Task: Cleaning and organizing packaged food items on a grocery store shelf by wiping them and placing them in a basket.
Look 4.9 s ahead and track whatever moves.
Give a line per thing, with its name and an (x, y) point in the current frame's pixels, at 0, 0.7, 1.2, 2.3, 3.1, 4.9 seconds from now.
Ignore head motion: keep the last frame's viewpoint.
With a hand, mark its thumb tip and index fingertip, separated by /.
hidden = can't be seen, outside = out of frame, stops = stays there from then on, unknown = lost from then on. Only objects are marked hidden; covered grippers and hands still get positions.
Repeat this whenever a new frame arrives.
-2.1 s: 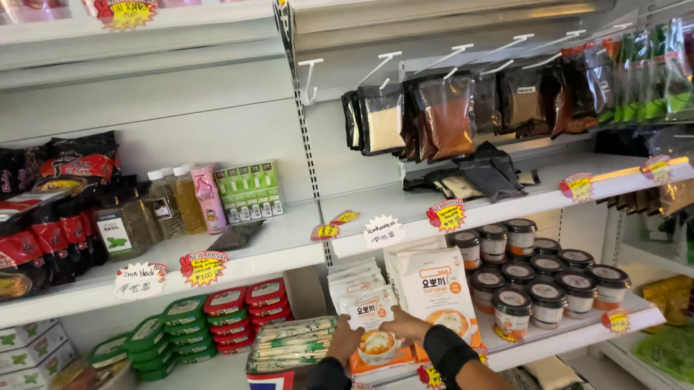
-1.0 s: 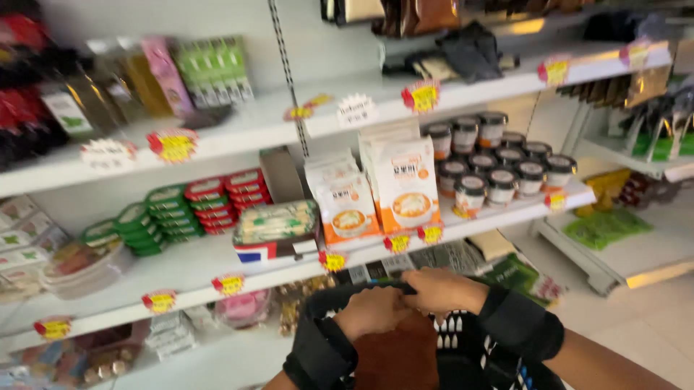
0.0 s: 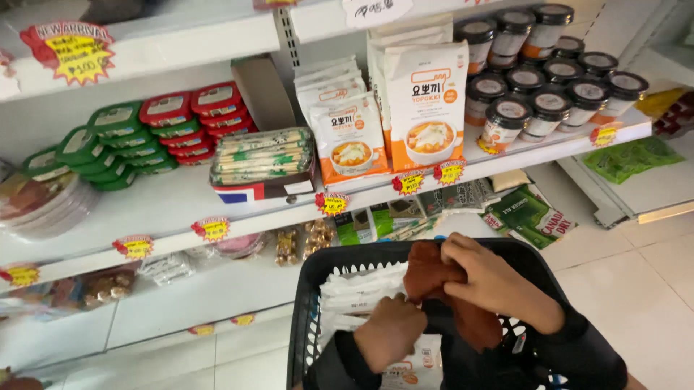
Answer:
brown cleaning cloth: (447, 290) (465, 255) (446, 266) (501, 223) (452, 242) (468, 223)
small white and orange Yopokki packet: (403, 363) (404, 354) (406, 322) (434, 250) (430, 266) hidden
left hand: (405, 344)/(410, 330) (434, 345)/(437, 322) (421, 271)/(417, 255) (388, 250)/(394, 219) (366, 239)/(397, 224) unknown
right hand: (448, 285)/(453, 262) (475, 242)/(472, 216) (453, 300)/(440, 236) (520, 221)/(520, 189) (442, 264)/(451, 200) (410, 298)/(396, 276)

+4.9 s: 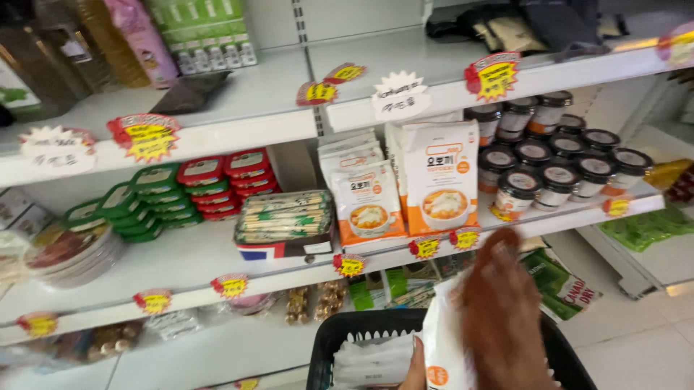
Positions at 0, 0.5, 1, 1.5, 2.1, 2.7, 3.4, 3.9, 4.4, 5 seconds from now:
brown cleaning cloth: (493, 298) (493, 315) (514, 323) (586, 327) (535, 310) (484, 338) outside outside stops
small white and orange Yopokki packet: hidden hidden (442, 298) (492, 317) (449, 313) (332, 265) (457, 327) (475, 269) (403, 212) (382, 224)
right hand: (437, 373)/(423, 349) (462, 335)/(460, 306) (476, 344)/(503, 273) (555, 305)/(569, 265) (521, 329)/(531, 285) (479, 327)/(472, 287) (568, 288)/(534, 267) (545, 188)/(529, 193) (449, 177)/(449, 188) (408, 191)/(414, 191)

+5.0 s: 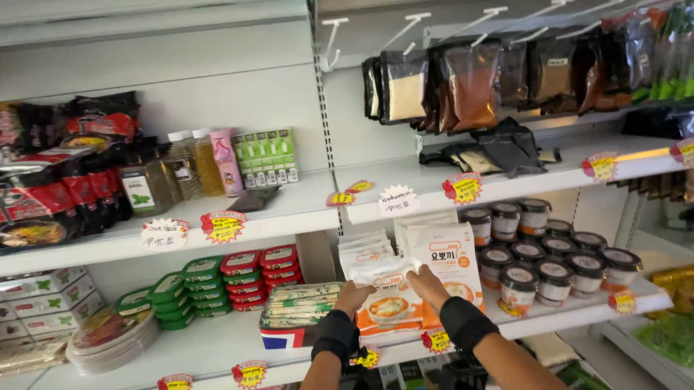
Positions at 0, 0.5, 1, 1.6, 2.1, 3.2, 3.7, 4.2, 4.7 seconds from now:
brown cleaning cloth: outside outside outside outside outside outside (463, 369) (461, 355) (491, 321)
small white and orange Yopokki packet: (386, 298) (389, 302) (388, 300) (386, 298) (382, 304) (387, 258) stops
small white and orange Yopokki packet: hidden hidden hidden hidden hidden outside outside outside (473, 370)
left hand: (374, 287)/(372, 284) (376, 295)/(366, 295) (373, 289)/(362, 287) (384, 284)/(352, 280) (407, 306)/(373, 290) outside outside (440, 375)/(436, 369) outside/(451, 358)
right hand: (408, 272)/(414, 273) (407, 275)/(416, 279) (404, 276)/(415, 279) (395, 283)/(407, 269) (401, 293)/(407, 290) outside outside outside/(467, 386) (510, 359)/(519, 337)

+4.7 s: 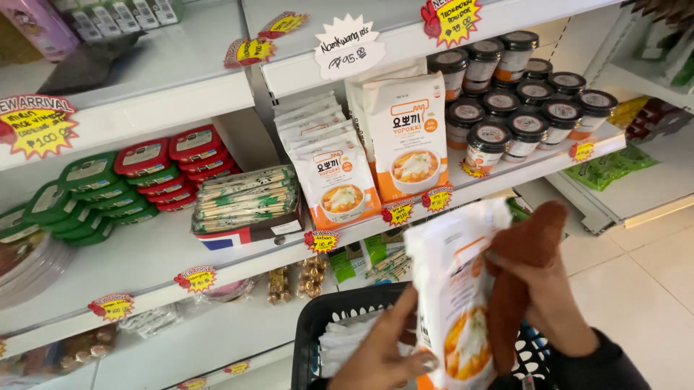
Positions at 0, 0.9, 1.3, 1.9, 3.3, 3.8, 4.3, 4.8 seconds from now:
brown cleaning cloth: (520, 276) (550, 305) (464, 309) (441, 271) (429, 252) (426, 240) (424, 230) (380, 274)
small white and orange Yopokki packet: (458, 298) (422, 288) (404, 294) (394, 295) (351, 272) (378, 269) (406, 266) (437, 263)
left hand: (432, 356)/(428, 283) (385, 290)/(403, 275) (379, 294)/(404, 278) (370, 299)/(391, 279) (345, 316)/(372, 292) unknown
right hand: (494, 262)/(505, 233) (620, 277)/(541, 255) (473, 285)/(472, 232) (421, 319)/(418, 247) (417, 366)/(425, 291) unknown

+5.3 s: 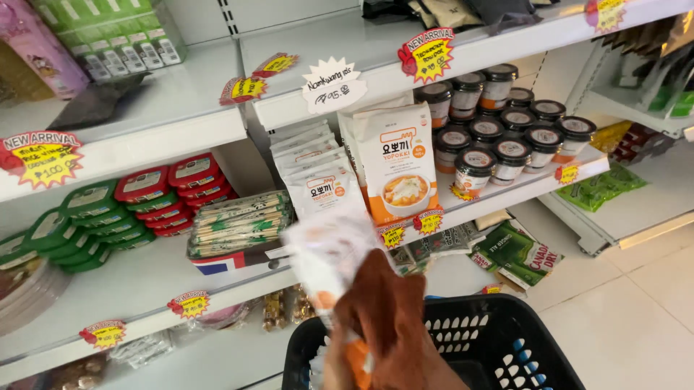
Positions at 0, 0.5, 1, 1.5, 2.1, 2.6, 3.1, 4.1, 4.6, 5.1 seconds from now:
brown cleaning cloth: (382, 314) (426, 290) (498, 261) (435, 263) (467, 275) hidden hidden hidden hidden hidden
small white and orange Yopokki packet: (336, 282) (390, 296) (419, 302) (349, 304) (412, 345) (374, 284) (335, 211) stops
left hand: (330, 332)/(350, 314) (409, 327)/(389, 301) (386, 308)/(356, 264) (266, 318)/(277, 288) (340, 320)/(342, 302) (324, 260)/(336, 257) (293, 199)/(288, 209) (323, 212)/(295, 196) (328, 224)/(295, 209) (323, 226)/(292, 207)
right hand: (425, 323)/(419, 293) (413, 350)/(407, 301) (472, 290)/(480, 252) (465, 287)/(461, 266) (455, 302)/(445, 288) (423, 249)/(438, 258) (364, 182)/(378, 194) (356, 181)/(363, 189) (360, 187)/(368, 196) (361, 191)/(366, 198)

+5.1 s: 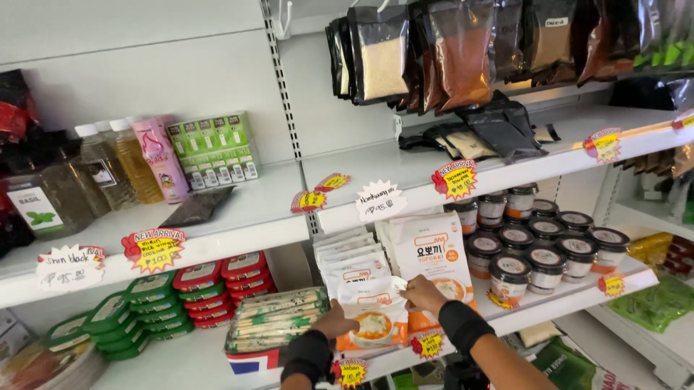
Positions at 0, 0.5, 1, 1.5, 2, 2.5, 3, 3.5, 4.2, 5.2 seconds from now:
small white and orange Yopokki packet: (370, 312) (368, 303) (370, 304) (367, 298) (367, 300) (372, 310) stops
left hand: (358, 325)/(328, 303) (363, 329)/(351, 326) (364, 335)/(360, 330) (371, 319)/(355, 296) (387, 325)/(361, 312) outside outside outside outside outside
right hand: (397, 289)/(402, 296) (396, 303)/(400, 301) (416, 348)/(403, 344) (400, 329)/(396, 320) (399, 317)/(399, 318) outside outside outside outside (576, 370)/(561, 360)

